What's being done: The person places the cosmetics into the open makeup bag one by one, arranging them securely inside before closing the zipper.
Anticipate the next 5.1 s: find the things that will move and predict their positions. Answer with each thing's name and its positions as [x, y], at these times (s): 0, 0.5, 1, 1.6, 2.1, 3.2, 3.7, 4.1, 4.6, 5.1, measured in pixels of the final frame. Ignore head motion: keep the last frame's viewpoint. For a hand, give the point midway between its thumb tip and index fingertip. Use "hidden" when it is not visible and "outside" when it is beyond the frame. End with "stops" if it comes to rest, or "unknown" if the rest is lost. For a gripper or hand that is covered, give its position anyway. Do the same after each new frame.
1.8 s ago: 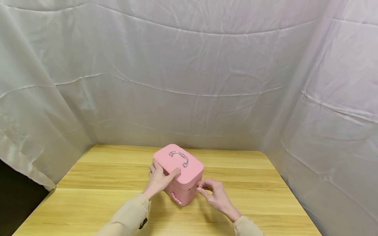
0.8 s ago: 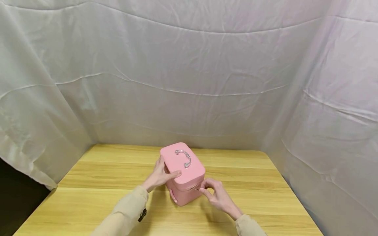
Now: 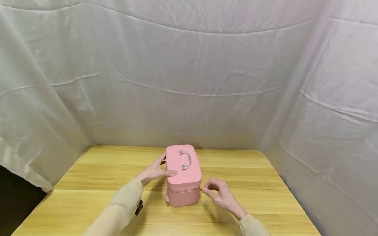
left hand: [173, 162] [176, 169] [176, 166] [176, 165] [176, 164] [178, 163] [177, 163] [171, 161] [170, 165] [171, 166]
right hand: [204, 190] [204, 191] [199, 194] [197, 196] [202, 193] [208, 185] [208, 186] [212, 180] [203, 176] [201, 177]

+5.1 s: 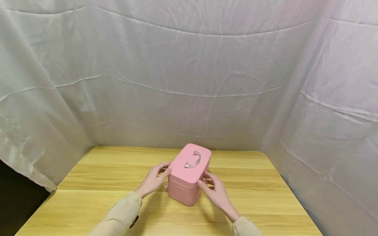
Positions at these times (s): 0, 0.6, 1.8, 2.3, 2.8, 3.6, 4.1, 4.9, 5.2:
left hand: [173, 166] [175, 169] [176, 171] [174, 161] [173, 157] [171, 154] [171, 156] [167, 160] [164, 163]
right hand: [202, 177] [201, 176] [205, 171] [203, 172] [205, 170] [208, 174] [209, 174] [210, 170] [212, 170]

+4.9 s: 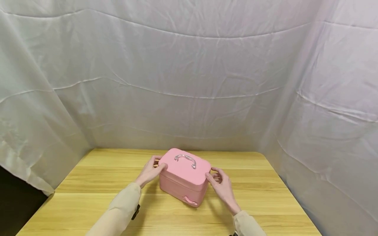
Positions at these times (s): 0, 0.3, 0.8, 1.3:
left hand: [166, 162] [162, 164] [164, 170] [164, 171]

